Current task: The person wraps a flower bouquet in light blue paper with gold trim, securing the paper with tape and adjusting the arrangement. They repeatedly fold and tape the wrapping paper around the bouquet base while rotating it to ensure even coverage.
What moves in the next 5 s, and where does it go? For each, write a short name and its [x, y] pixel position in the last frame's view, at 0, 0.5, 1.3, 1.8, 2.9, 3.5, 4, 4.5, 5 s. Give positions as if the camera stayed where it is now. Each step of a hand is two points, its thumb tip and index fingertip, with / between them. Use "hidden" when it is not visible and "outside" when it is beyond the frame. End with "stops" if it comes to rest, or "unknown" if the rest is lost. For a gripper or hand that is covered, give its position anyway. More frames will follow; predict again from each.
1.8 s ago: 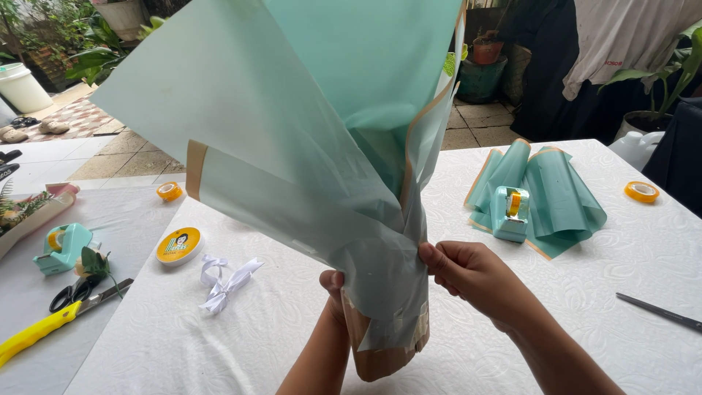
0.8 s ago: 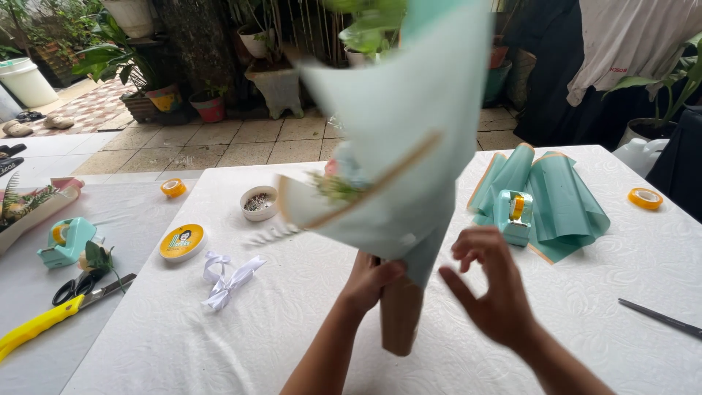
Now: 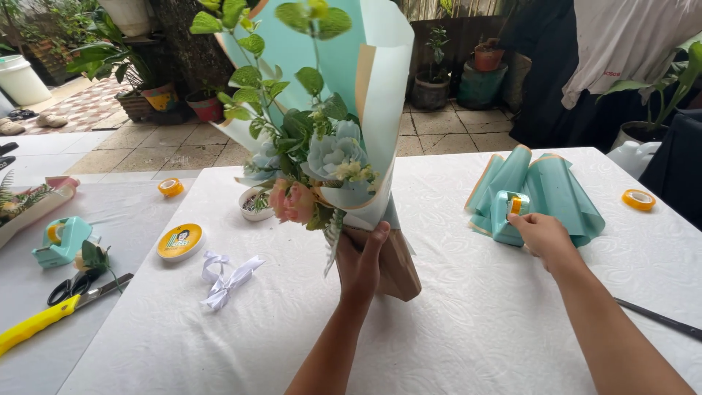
flower bouquet wrapped in light blue paper: [335, 151] [333, 149] [319, 153] [338, 163] [340, 159] [325, 158] [331, 155] [327, 156] [325, 155]
folded teal wrapping paper with gold trim: [542, 194] [542, 194] [542, 194] [542, 194] [542, 194] [542, 194] [533, 191] [522, 191] [522, 183]
left hand: [384, 224]/[360, 208] [394, 216]/[356, 211] [379, 217]/[331, 197] [394, 230]/[381, 216] [401, 229]/[367, 211] [386, 227]/[341, 202] [394, 225]/[351, 207] [386, 227]/[341, 201] [385, 226]/[338, 200]
right hand: [513, 214]/[514, 227] [515, 216]/[514, 222] [499, 238]/[495, 247] [412, 234]/[412, 250] [401, 244]/[417, 289] [427, 239]/[442, 198] [503, 211]/[509, 220] [526, 216]/[527, 229] [543, 218]/[540, 221]

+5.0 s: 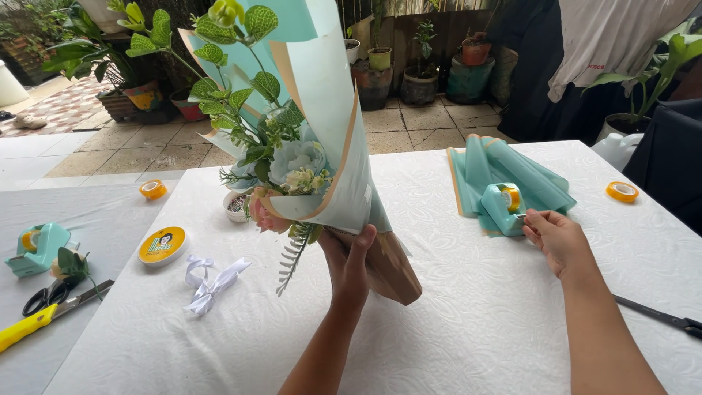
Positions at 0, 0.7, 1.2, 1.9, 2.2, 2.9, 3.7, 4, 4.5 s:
flower bouquet wrapped in light blue paper: [307, 154] [306, 153] [305, 152] [305, 159] [303, 158] [323, 167] [331, 169] [333, 172] [344, 169]
mint green tape dispenser: [506, 208] [496, 216] [497, 217] [493, 221] [487, 222] stops
folded teal wrapping paper with gold trim: [507, 179] [460, 196] [448, 202] stops
left hand: [369, 226]/[322, 200] [367, 225]/[326, 202] [367, 225]/[327, 201] [366, 231]/[339, 199] [365, 233]/[341, 201] [383, 242]/[365, 203] [388, 244]/[379, 214] [387, 240]/[385, 222] [413, 245]/[393, 216]
right hand: [529, 213]/[527, 217] [535, 217]/[535, 221] [532, 219]/[532, 227] [531, 228]/[535, 233] [556, 214]/[554, 224] [402, 238]/[401, 255] [399, 237]/[398, 256] [398, 236]/[396, 252] [401, 234]/[399, 246]

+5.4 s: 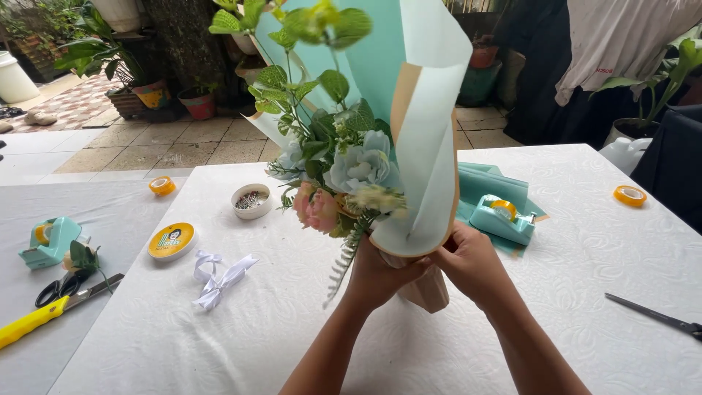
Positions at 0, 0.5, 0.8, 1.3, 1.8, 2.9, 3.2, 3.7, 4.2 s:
left hand: [433, 265]/[423, 230] [444, 264]/[412, 214] [424, 241]/[375, 206] [412, 241]/[379, 214] [409, 243]/[383, 212] [409, 241]/[386, 215] [408, 240]/[385, 217] [406, 238]/[382, 214] [408, 239]/[381, 206]
right hand: [415, 241]/[423, 246] [417, 237]/[428, 234] [410, 238]/[420, 238] [481, 219]/[468, 219] [519, 215]/[529, 215] [532, 216]/[526, 216] [543, 222]/[535, 222] [536, 228]/[534, 229] [532, 224]/[525, 227]

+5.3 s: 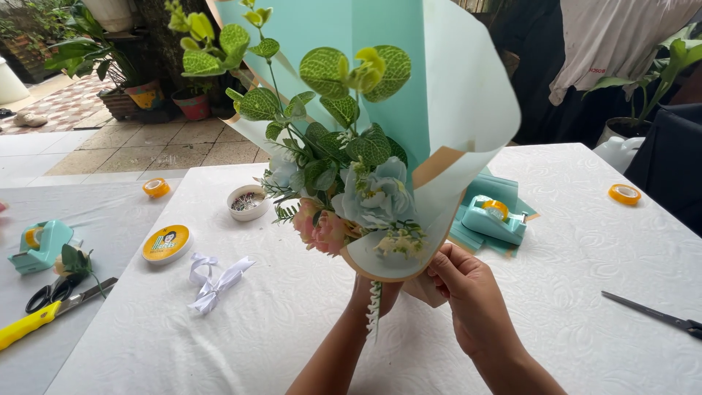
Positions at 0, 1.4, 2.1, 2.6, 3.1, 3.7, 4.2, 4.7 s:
flower bouquet wrapped in light blue paper: [367, 170] [407, 153] [408, 129] [409, 138] [404, 136] [402, 138] [405, 142] [400, 136]
left hand: [408, 263]/[398, 229] [428, 266]/[367, 215] [418, 251]/[373, 204] [412, 249]/[366, 202] [418, 259]/[372, 213] [428, 242]/[359, 211] [412, 244]/[362, 217] [397, 241]/[352, 223]
right hand: [429, 254]/[432, 271] [441, 215]/[435, 240] [426, 223]/[440, 202] [414, 236]/[442, 201] [417, 240]/[437, 201] [422, 259]/[432, 214] [433, 253]/[434, 209] [516, 220]/[517, 210]

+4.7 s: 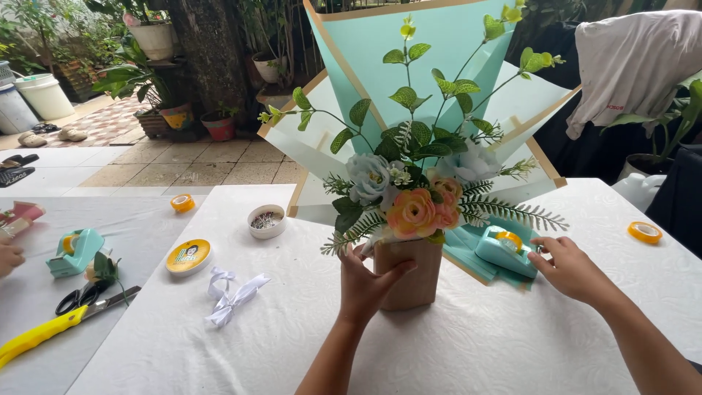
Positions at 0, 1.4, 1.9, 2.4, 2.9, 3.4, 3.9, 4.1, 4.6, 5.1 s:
flower bouquet wrapped in light blue paper: [417, 167] [419, 168] [417, 166] [411, 163] [419, 166] [422, 165] [411, 167] [414, 170] [423, 175] [436, 185]
folded teal wrapping paper with gold trim: [474, 241] [510, 237] [524, 236] [534, 237] [538, 229] stops
left hand: [412, 266]/[368, 246] [403, 266]/[376, 231] [404, 266]/[376, 229] [402, 263]/[376, 228] [406, 258]/[404, 233] [413, 262]/[412, 240] [416, 270]/[399, 232] [415, 270]/[398, 232] [419, 273]/[398, 231] [418, 281]/[406, 251]
right hand: [530, 252]/[531, 243] [536, 251]/[535, 254] [532, 255]/[529, 261] [523, 263]/[522, 273] [523, 262]/[522, 271] [526, 260]/[523, 270] [483, 248]/[473, 252] [482, 251]/[472, 252] [484, 252]/[468, 256] [496, 263]/[486, 267]

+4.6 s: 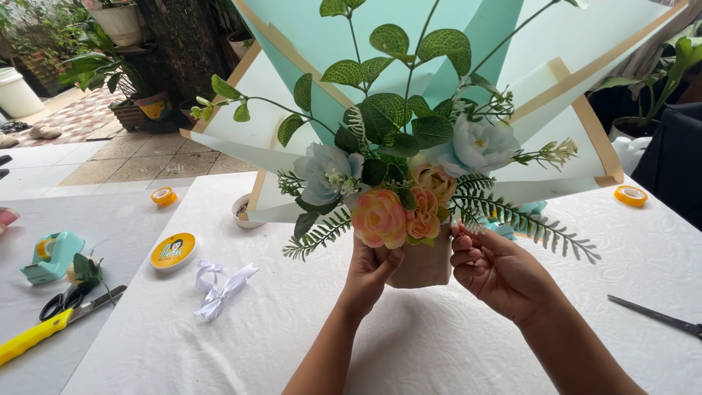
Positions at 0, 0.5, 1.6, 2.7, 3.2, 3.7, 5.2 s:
flower bouquet wrapped in light blue paper: [404, 151] [419, 161] [429, 161] [423, 167] [438, 159] [439, 162] [448, 165]
left hand: [404, 252]/[381, 211] [404, 260]/[390, 231] [399, 263]/[400, 247] [412, 252]/[395, 255] [414, 256]/[400, 237] [241, 106]/[229, 74] outside/[320, 4]
right hand: [469, 227]/[453, 232] [482, 237]/[472, 241] [455, 234]/[453, 275] [445, 250]/[441, 230] [439, 264]/[442, 233] [437, 272]/[433, 243] [436, 271]/[429, 260]

